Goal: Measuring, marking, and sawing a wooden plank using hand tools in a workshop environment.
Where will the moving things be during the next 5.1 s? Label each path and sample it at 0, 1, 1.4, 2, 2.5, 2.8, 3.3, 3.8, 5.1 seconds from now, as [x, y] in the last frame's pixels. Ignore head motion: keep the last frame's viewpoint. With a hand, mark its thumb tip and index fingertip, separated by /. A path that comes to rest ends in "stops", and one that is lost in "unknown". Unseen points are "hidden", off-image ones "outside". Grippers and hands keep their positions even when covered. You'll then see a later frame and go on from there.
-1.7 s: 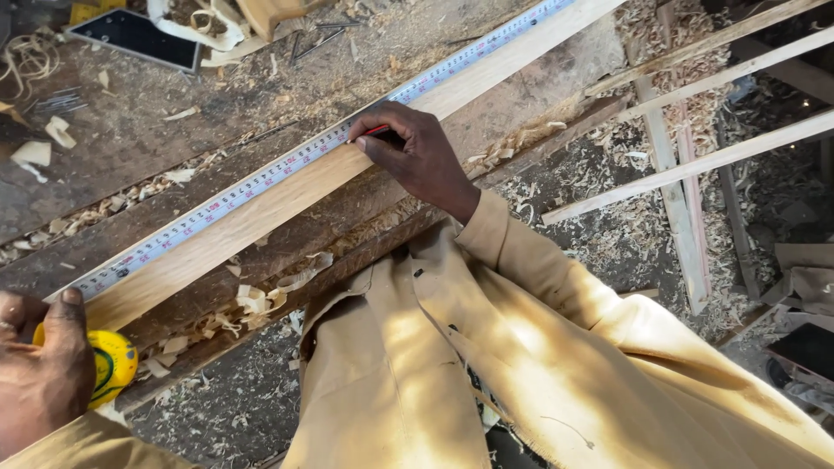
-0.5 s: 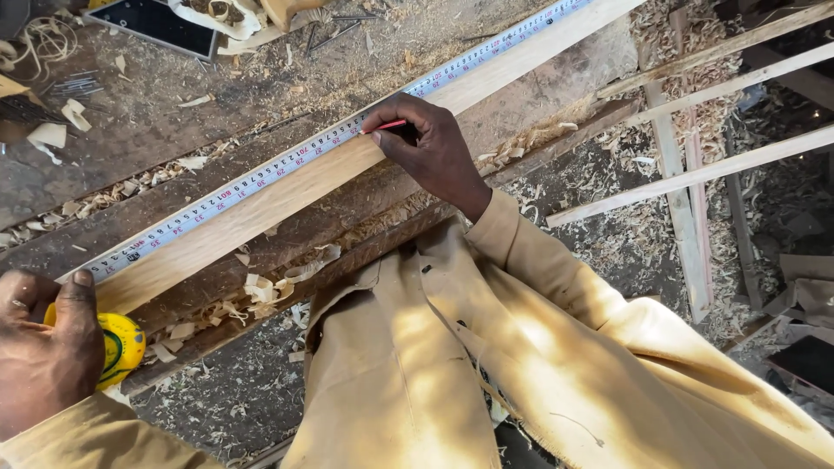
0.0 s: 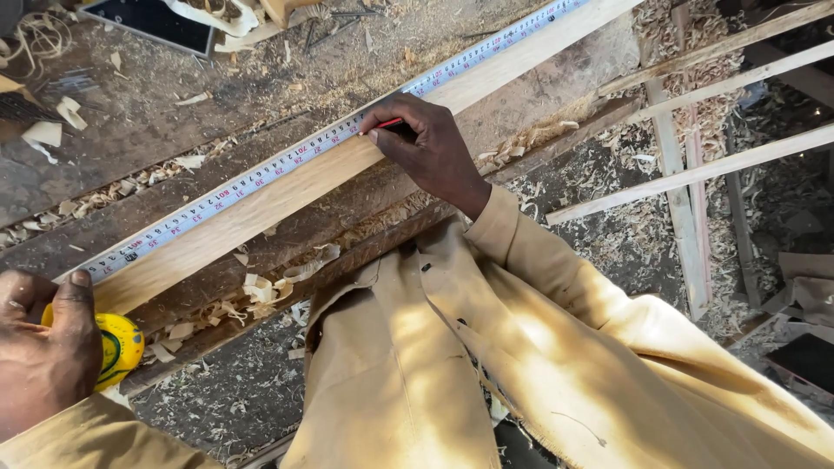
yellow tape measure: [110, 347] [97, 344] [100, 347] [84, 341] [95, 337] [100, 335] [156, 381] [161, 382] [233, 274]
short red pencil: [387, 124] [383, 115] [382, 121] [365, 118] [353, 127] [356, 126] outside [404, 12] [204, 81]
left hand: [76, 271]/[64, 310] [65, 271]/[52, 307] [68, 274]/[51, 294] [48, 273]/[46, 298] [55, 268]/[44, 277] [60, 262]/[57, 286] [191, 309]/[196, 312] [188, 308]/[191, 301] [199, 195]/[247, 188]
right hand: [370, 130]/[363, 130] [367, 122]/[357, 123] [366, 127]/[358, 130] [358, 125]/[343, 124] [339, 138]/[329, 136] [338, 140]/[328, 138] [443, 21]/[419, 27] [411, 45]/[394, 38] [240, 141]/[223, 133]

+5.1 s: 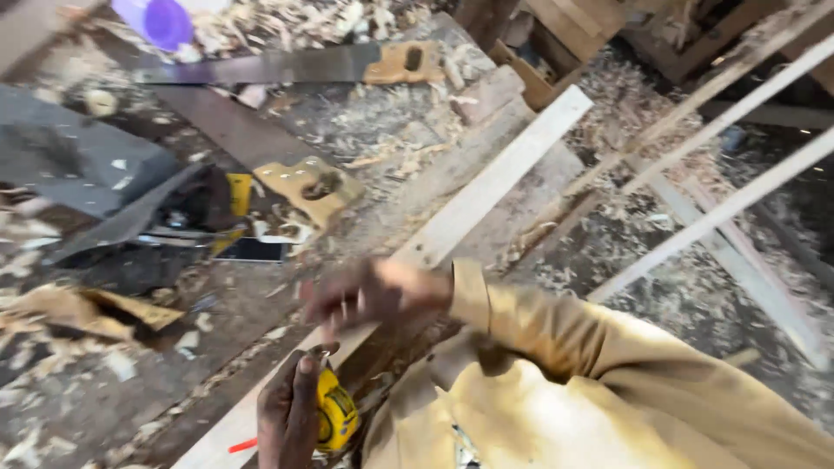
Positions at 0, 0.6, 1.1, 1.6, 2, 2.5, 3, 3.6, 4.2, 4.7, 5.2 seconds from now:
pale wooden plank with a knot: [371, 313] [371, 313] [371, 313] [371, 313] [371, 313] [371, 313] [371, 313] [371, 313] [371, 313] [354, 337] [375, 290]
yellow tape measure: [332, 414] [313, 426] [300, 434] [302, 442] [304, 440] [303, 440] [302, 439] [290, 441] outside outside outside
short red pencil: [308, 292] hidden hidden [436, 221] [401, 274] [384, 283] [385, 284] [411, 271] hidden hidden hidden
yellow and black try square: [237, 232] [237, 232] [237, 232] [237, 232] [237, 232] [237, 232] [237, 232] [237, 232] [237, 232] [248, 244] [474, 218]
wide hand saw with tan wooden handle: [261, 150] [261, 150] [261, 150] [261, 150] [261, 150] [261, 150] [261, 150] [261, 150] [238, 150] [265, 134] [265, 134]
right hand: [331, 321]/[318, 318] [579, 91]/[575, 90] [573, 94]/[571, 91] [449, 207]/[443, 220] [389, 282]/[388, 281] [373, 291]/[372, 294] [376, 294]/[372, 295] [427, 276]/[412, 282] [306, 216]/[280, 205] [279, 274]/[276, 251] [464, 260]/[467, 246]

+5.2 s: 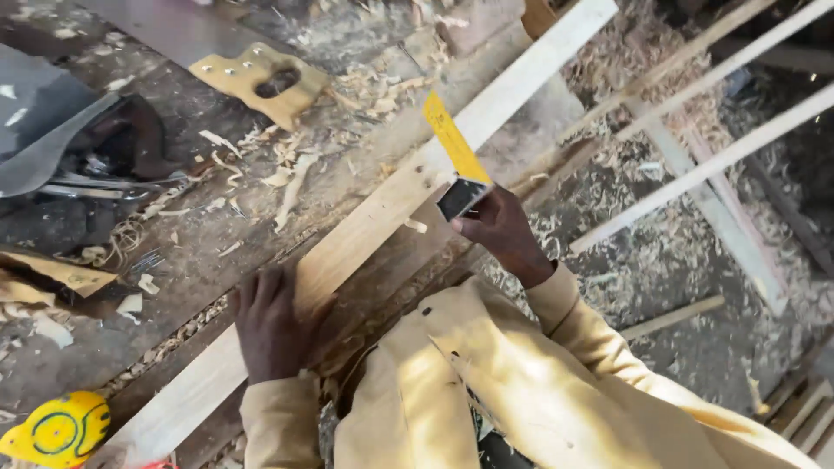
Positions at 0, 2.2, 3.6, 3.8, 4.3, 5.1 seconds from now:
pale wooden plank with a knot: [352, 238] [350, 258] [373, 245] [371, 247] [360, 242] [360, 242]
yellow tape measure: [59, 431] [291, 379] [275, 374] [276, 376] [244, 373] [65, 383]
yellow and black try square: [463, 163] [341, 112] [341, 112] [341, 112] [341, 112] [357, 228]
left hand: [338, 297]/[294, 266] [276, 311]/[261, 338] [260, 307]/[244, 331] [261, 307]/[244, 331] [266, 315]/[249, 313] [389, 293]/[326, 226]
right hand: [449, 213]/[453, 197] [628, 23]/[611, 36] [613, 10]/[627, 27] [612, 10]/[615, 17] outside [378, 227]/[375, 210]

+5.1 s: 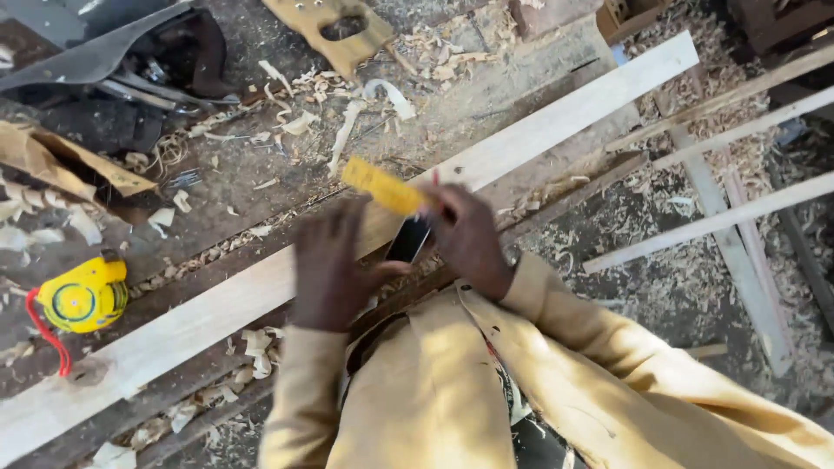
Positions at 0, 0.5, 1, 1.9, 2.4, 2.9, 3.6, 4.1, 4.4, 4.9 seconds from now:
pale wooden plank with a knot: [378, 221] [394, 209] [389, 214] [390, 206] [381, 204] [401, 189] [413, 189] [406, 195] [411, 197] [413, 218]
short red pencil: [435, 180] [431, 195] [405, 199] hidden hidden hidden [422, 203] hidden hidden hidden
yellow and black try square: [397, 202] [388, 219] [387, 216] [387, 217] [457, 183] [377, 188] [381, 189] [373, 186] [378, 188] [402, 232]
left hand: [418, 273]/[368, 193] [414, 260]/[388, 204] [413, 259]/[386, 209] [414, 261]/[389, 207] [359, 249]/[346, 225] [408, 246]/[403, 207] [409, 238]/[413, 202] [413, 240]/[405, 204] [416, 243]/[410, 206] [420, 272]/[400, 224]
right hand: [420, 204]/[419, 187] [442, 211]/[430, 174] [418, 192]/[396, 175] [450, 259]/[446, 266] [494, 215]/[486, 211] [428, 210]/[415, 205] [445, 197]/[429, 175] [435, 215]/[416, 192] [443, 224]/[423, 219] [455, 258]/[442, 253]

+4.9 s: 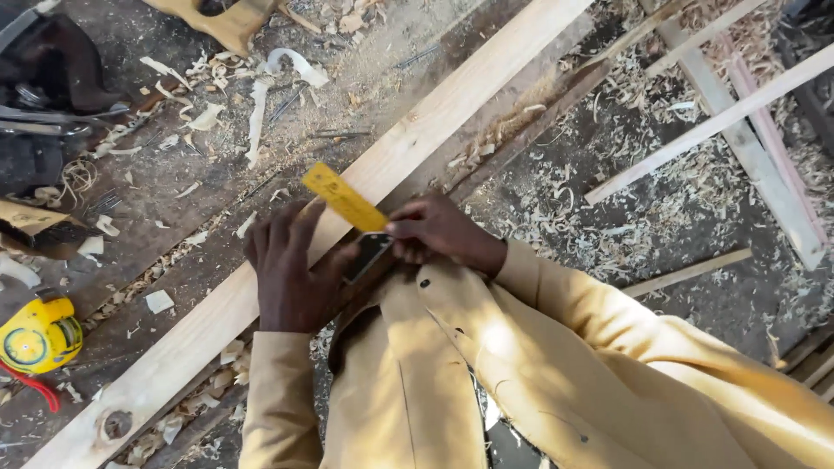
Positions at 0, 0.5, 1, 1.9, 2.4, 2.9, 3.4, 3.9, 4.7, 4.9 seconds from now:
pale wooden plank with a knot: [349, 193] [355, 192] [355, 189] [346, 194] [340, 196] [349, 198] [404, 140] outside outside outside
short red pencil: hidden [413, 177] [373, 180] [391, 208] [341, 165] [289, 120] [233, 88] [233, 88] hidden hidden
yellow and black try square: [352, 208] [343, 204] [345, 204] [354, 201] [359, 199] [158, 213] [158, 213] [158, 213] hidden hidden
left hand: [357, 249]/[321, 203] [364, 254]/[346, 202] [365, 256]/[343, 201] [362, 257]/[341, 204] [366, 261]/[332, 210] [148, 252]/[35, 273] [382, 213]/[335, 180] [456, 50]/[426, 7] outside outside
right hand: [390, 226]/[382, 223] [417, 180]/[398, 169] [386, 177]/[361, 161] [384, 208]/[358, 199] [389, 238]/[387, 243] [261, 137]/[232, 116] outside outside outside [756, 27]/[746, 6]

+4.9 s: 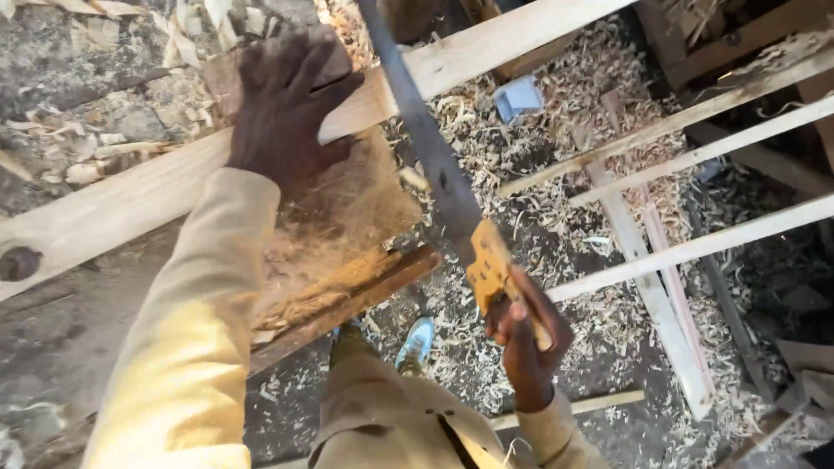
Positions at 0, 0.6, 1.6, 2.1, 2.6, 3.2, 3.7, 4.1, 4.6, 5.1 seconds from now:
pale wooden plank with a knot: [378, 96] [387, 96] [366, 98] [374, 95] [362, 103] [374, 88] [374, 92] [385, 99] [397, 100] [374, 101]
hand saw with orange wooden handle: [443, 176] [463, 153] [394, 83] [387, 86] [388, 92] [421, 108] [443, 171] [435, 115] [437, 57] [419, 58]
left hand: [354, 142]/[360, 76] [360, 137]/[370, 72] [312, 98]/[317, 74] [386, 111]/[365, 77] [372, 143]/[319, 29] [356, 134]/[279, 37] [345, 144]/[269, 40] [352, 142]/[283, 42] [324, 148]/[297, 56] [336, 142]/[279, 52]
right hand: [519, 310]/[517, 280] [535, 275]/[523, 249] [469, 155]/[460, 124] [477, 100]/[460, 72] [482, 84]/[468, 59] [517, 224]/[508, 192] [541, 304]/[531, 281] [485, 209]/[479, 181] [466, 139]/[460, 106] [447, 154]/[441, 115]

